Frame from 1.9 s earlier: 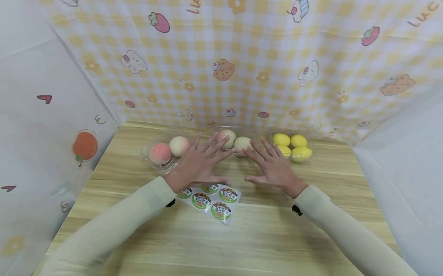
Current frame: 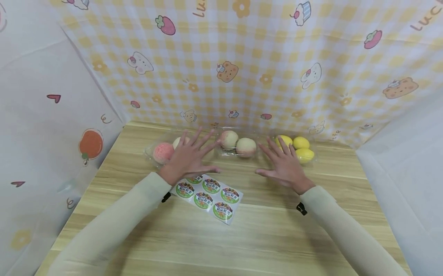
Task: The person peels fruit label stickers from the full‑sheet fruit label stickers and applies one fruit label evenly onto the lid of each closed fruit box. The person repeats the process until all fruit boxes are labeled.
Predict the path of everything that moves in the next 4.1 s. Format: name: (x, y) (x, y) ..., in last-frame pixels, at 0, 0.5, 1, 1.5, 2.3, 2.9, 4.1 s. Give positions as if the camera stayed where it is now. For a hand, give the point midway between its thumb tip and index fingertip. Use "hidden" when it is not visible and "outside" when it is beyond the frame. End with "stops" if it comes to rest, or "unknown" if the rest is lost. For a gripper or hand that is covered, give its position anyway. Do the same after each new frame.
left hand: (217, 155) (209, 154) (207, 147) (212, 140) (213, 144) (214, 145) (214, 153)
right hand: (256, 158) (265, 158) (274, 145) (268, 143) (261, 148) (260, 149) (259, 156)

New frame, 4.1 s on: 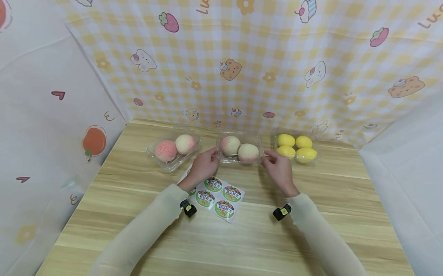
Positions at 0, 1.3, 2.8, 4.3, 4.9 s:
clear plastic box with two pale peaches: (239, 149) (240, 158) (241, 163) stops
left hand: (216, 151) (216, 161) (216, 168) (179, 189) (180, 192)
right hand: (262, 155) (263, 166) (264, 174) stops

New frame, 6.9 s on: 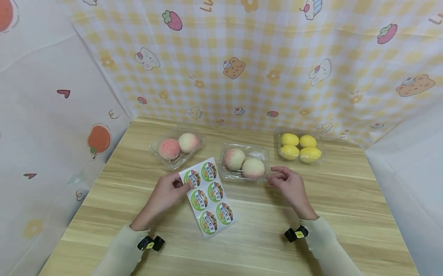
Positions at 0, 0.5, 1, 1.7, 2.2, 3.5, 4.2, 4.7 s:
white sheet of round fruit labels: (207, 196) (208, 193) (221, 184) (231, 180) (236, 178) (239, 181) stops
round green fruit label sticker: (192, 179) (197, 171) (212, 163) (223, 162) (228, 160) (239, 165) stops
left hand: (189, 184) (194, 172) (209, 164) (221, 162) (226, 159) (238, 166) (237, 166) (234, 166)
right hand: (269, 173) (268, 173) (268, 173) (269, 173) (272, 159) (239, 158) stops

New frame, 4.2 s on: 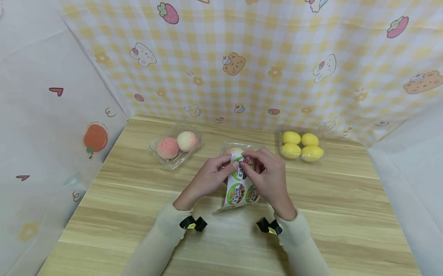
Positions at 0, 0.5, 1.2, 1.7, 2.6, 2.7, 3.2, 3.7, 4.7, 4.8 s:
white sheet of round fruit labels: (239, 184) (239, 185) (238, 185) (237, 185) (235, 184) (235, 184) (234, 180) (233, 174) (231, 166) (231, 166)
left hand: (238, 166) (234, 167) (233, 167) (231, 166) (230, 166) (229, 167) (228, 164) (226, 162) (219, 157) (219, 156)
right hand: (240, 160) (240, 161) (241, 163) (240, 166) (238, 169) (238, 169) (238, 170) (238, 172) (241, 172) (242, 172)

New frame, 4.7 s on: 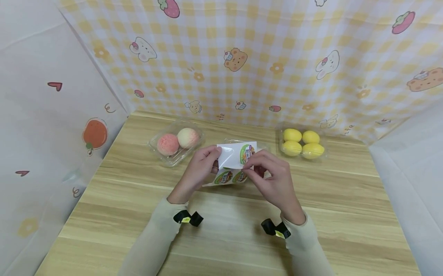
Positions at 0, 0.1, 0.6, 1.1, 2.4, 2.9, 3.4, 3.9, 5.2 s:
white sheet of round fruit labels: (232, 163) (232, 163) (233, 166) (222, 170) (186, 186) (171, 194) (166, 193) (165, 192) (178, 187)
round green fruit label sticker: (234, 169) (234, 169) (236, 167) (239, 161) (245, 154) (245, 154) (247, 154) stops
left hand: (220, 154) (220, 153) (216, 152) (200, 155) (156, 178) (139, 182) (126, 180) (126, 182) (185, 174)
right hand: (242, 170) (243, 170) (244, 169) (250, 163) (256, 157) stops

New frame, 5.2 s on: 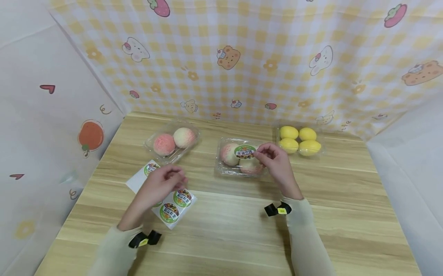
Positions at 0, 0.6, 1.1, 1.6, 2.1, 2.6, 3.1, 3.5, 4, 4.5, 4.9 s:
left hand: (180, 174) (226, 153) (242, 149) (242, 151) (238, 149) (237, 147) (237, 151) (234, 147) (234, 149) (234, 150) (235, 153)
right hand: (254, 153) (255, 153) (251, 154) (251, 152) (246, 155) (244, 158) (251, 151) (252, 149) (251, 147) (249, 150) (247, 152)

